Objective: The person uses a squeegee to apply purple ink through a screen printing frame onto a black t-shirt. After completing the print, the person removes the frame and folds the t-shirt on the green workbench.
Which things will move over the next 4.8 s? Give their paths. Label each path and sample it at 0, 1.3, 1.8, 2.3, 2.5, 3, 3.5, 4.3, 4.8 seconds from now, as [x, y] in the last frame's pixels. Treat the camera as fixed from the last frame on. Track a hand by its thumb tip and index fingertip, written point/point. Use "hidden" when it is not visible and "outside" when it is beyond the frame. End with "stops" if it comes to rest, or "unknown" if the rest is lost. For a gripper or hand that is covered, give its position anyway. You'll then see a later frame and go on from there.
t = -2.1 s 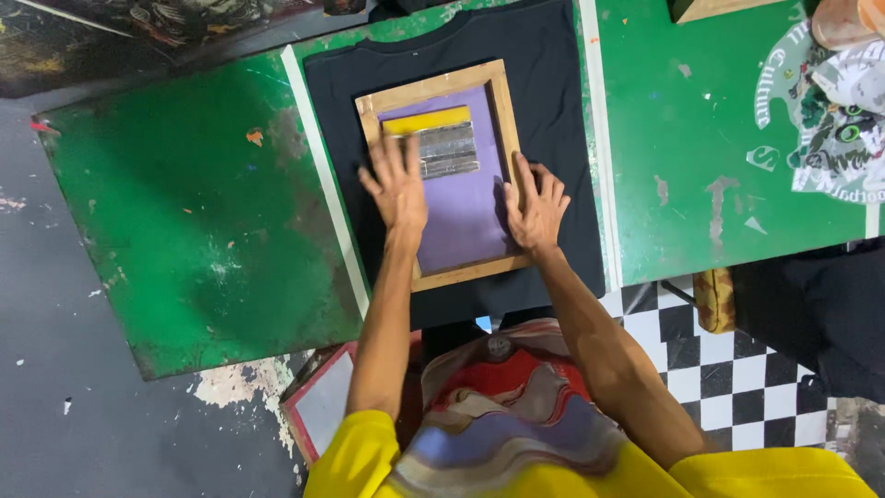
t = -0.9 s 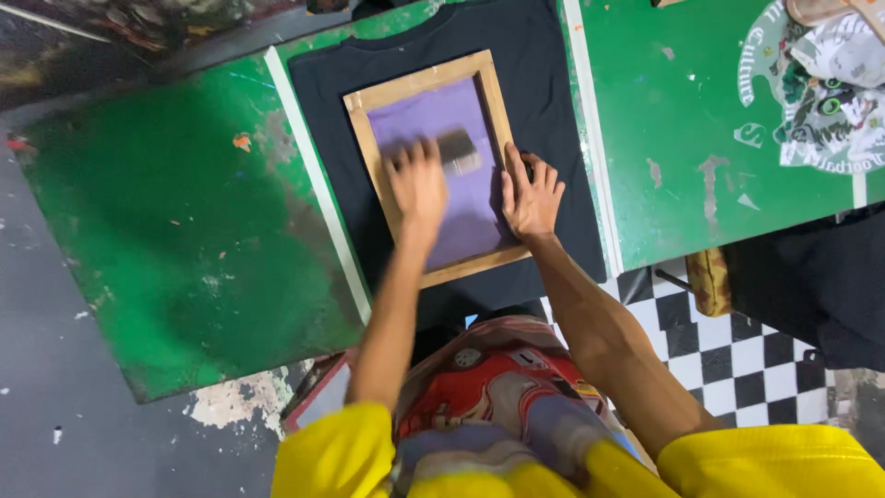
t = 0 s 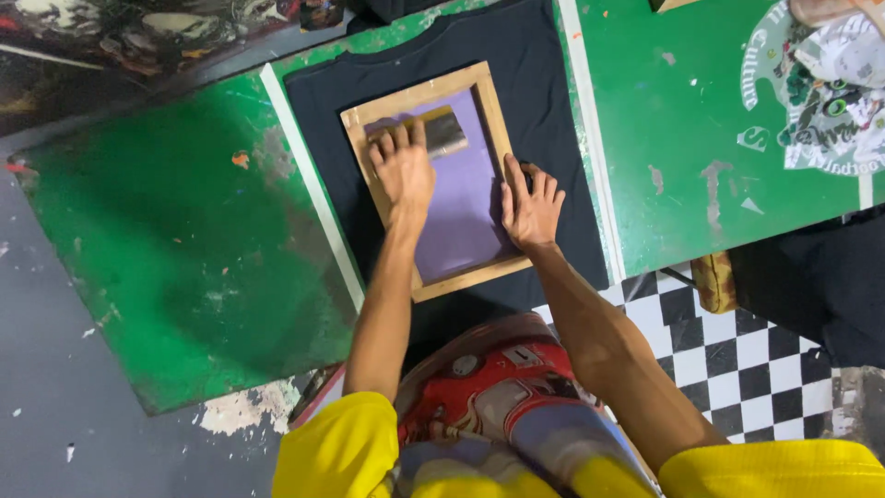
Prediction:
metal squeegee with yellow blade: [416, 137] [457, 262] [415, 129] [462, 270] [449, 232] [428, 172] [449, 231] [420, 135] [427, 135]
left hand: [414, 148]/[412, 121] [456, 276]/[455, 247] [410, 147]/[413, 116] [458, 280]/[458, 252] [456, 254]/[451, 214] [426, 178]/[422, 155] [449, 249]/[447, 213] [437, 205]/[429, 135] [456, 280]/[437, 257]
right hand: [505, 187]/[507, 156] [502, 187]/[506, 156] [502, 187]/[506, 156] [503, 186]/[506, 155] [504, 185]/[506, 153] [502, 184]/[506, 153] [502, 187]/[506, 156] [499, 186]/[502, 156] [486, 203]/[498, 167]

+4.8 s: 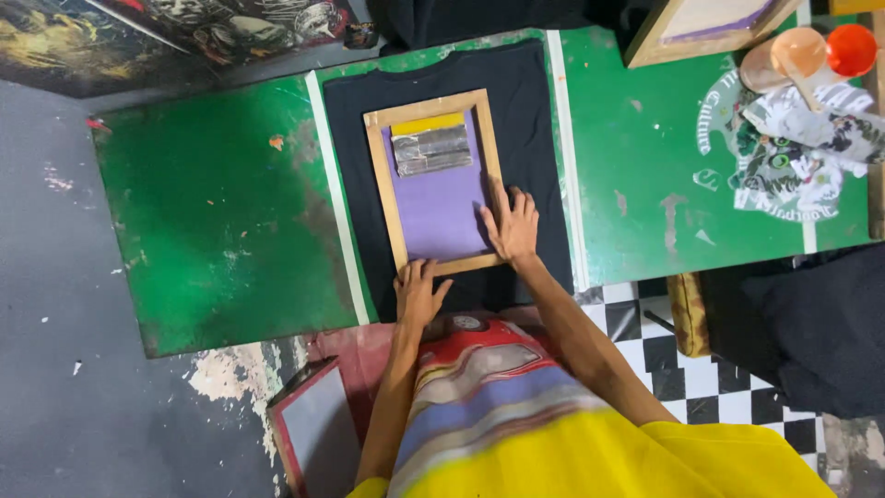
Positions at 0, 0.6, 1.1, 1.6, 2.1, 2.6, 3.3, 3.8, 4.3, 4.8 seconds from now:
small wooden frame with purple screen: [437, 184] [447, 194] [452, 210] [452, 210] [451, 210] [447, 195] [430, 180] [425, 177] stops
metal squeegee with yellow blade: [431, 144] [431, 144] [431, 144] [431, 144] [431, 144] [431, 144] [422, 143] [418, 137] [439, 233] [418, 129]
left hand: [451, 281]/[436, 260] [439, 281]/[439, 262] [436, 290]/[438, 268] [433, 294]/[437, 271] [434, 293]/[438, 272] [444, 287]/[439, 271] [423, 179]/[432, 131] [429, 166]/[426, 120] [444, 252]/[444, 215] [426, 146]/[427, 112]
right hand: [482, 209]/[495, 180] [501, 277]/[500, 260] [502, 287]/[508, 263] [508, 281]/[513, 258] [504, 284]/[509, 262] [501, 281]/[504, 263] [482, 188]/[484, 168] [482, 185]/[483, 165] [483, 178]/[484, 155] [484, 180]/[487, 157]

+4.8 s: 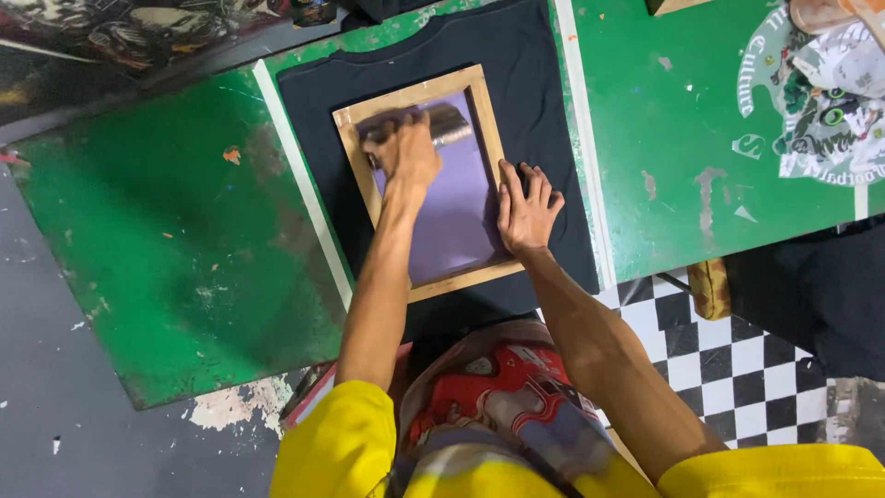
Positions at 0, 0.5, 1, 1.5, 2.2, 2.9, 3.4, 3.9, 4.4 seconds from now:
metal squeegee with yellow blade: [418, 133] [453, 252] [423, 145] [454, 243] [425, 137] [430, 189] [430, 183] [440, 214] [429, 133]
left hand: [431, 153]/[427, 110] [456, 271]/[455, 235] [440, 169]/[431, 122] [456, 261]/[455, 221] [434, 166]/[428, 118] [448, 218]/[439, 169] [440, 208]/[435, 162] [457, 244]/[446, 191] [441, 165]/[436, 111]

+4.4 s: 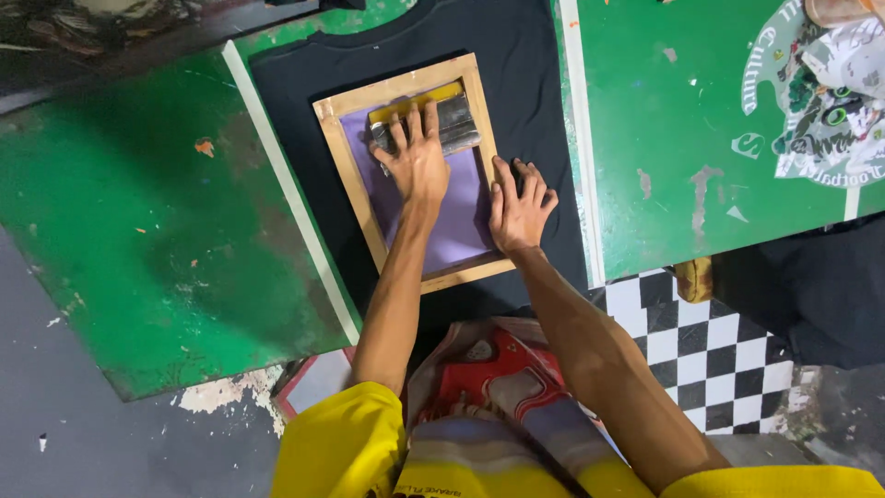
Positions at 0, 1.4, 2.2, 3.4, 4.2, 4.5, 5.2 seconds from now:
small wooden frame with purple screen: [420, 176] [431, 196] [450, 265] [443, 256] [427, 232] [418, 219] [415, 210]
metal squeegee with yellow blade: [422, 126] [432, 169] [432, 169] [432, 169] [432, 169] [414, 161] [414, 144]
left hand: [434, 160]/[428, 104] [436, 291]/[427, 268] [437, 343]/[431, 318] [434, 341]/[433, 320] [427, 261]/[420, 229] [425, 210]/[430, 155] [423, 169]/[429, 117]
right hand: [494, 187]/[495, 158] [493, 301]/[492, 263] [512, 345]/[515, 315] [508, 333]/[508, 309] [500, 257]/[510, 264] [488, 232]/[485, 204] [491, 223]/[486, 199]

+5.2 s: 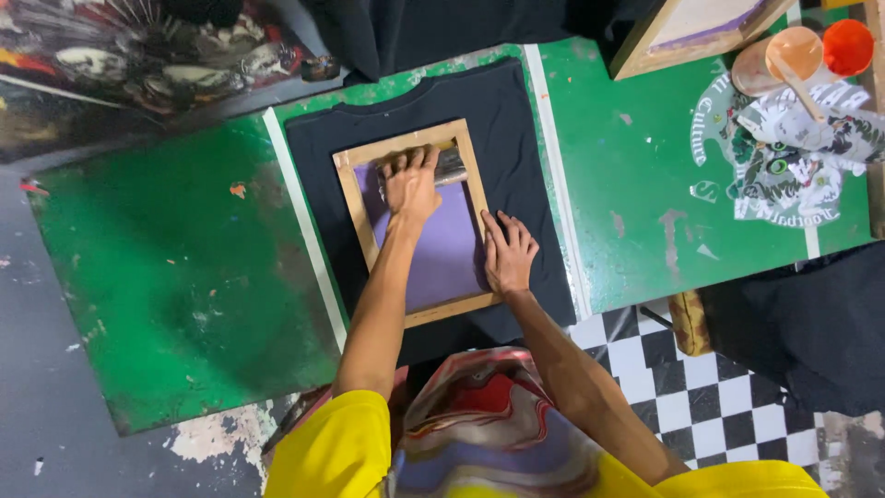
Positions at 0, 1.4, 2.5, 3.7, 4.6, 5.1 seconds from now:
metal squeegee with yellow blade: [422, 169] [442, 289] [445, 285] [431, 247] [436, 281] [404, 179]
left hand: [430, 191]/[435, 148] [448, 301]/[457, 266] [454, 301]/[459, 265] [437, 265]/[450, 231] [453, 304]/[454, 265] [410, 206]/[415, 158]

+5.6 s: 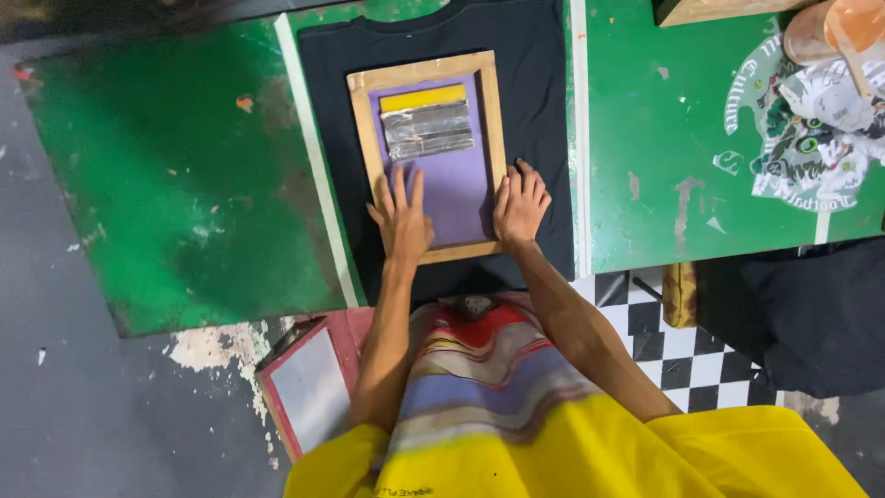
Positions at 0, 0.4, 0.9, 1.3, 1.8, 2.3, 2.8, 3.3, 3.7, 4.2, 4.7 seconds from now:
small wooden frame with purple screen: [429, 159] [434, 168] [438, 182] [434, 204] [436, 204] [429, 176] [426, 160] [418, 164] [460, 171] [608, 185] [614, 178]
left hand: [425, 222]/[420, 173] [437, 268]/[429, 244] [429, 278]/[427, 257] [415, 285]/[419, 257] [415, 283]/[419, 258] [408, 270]/[409, 249] [414, 256]/[416, 239] [369, 163]/[350, 154] [400, 179]/[385, 174] [552, 187]/[533, 188] [567, 175]/[546, 189]
right hand: [504, 180]/[507, 168] [481, 269]/[492, 219] [492, 269]/[489, 248] [491, 290]/[491, 263] [493, 286]/[497, 258] [487, 268]/[487, 243] [480, 257]/[481, 230] [469, 183]/[493, 159] [512, 179]/[532, 164] [666, 192]/[683, 178] [666, 186]/[687, 180]

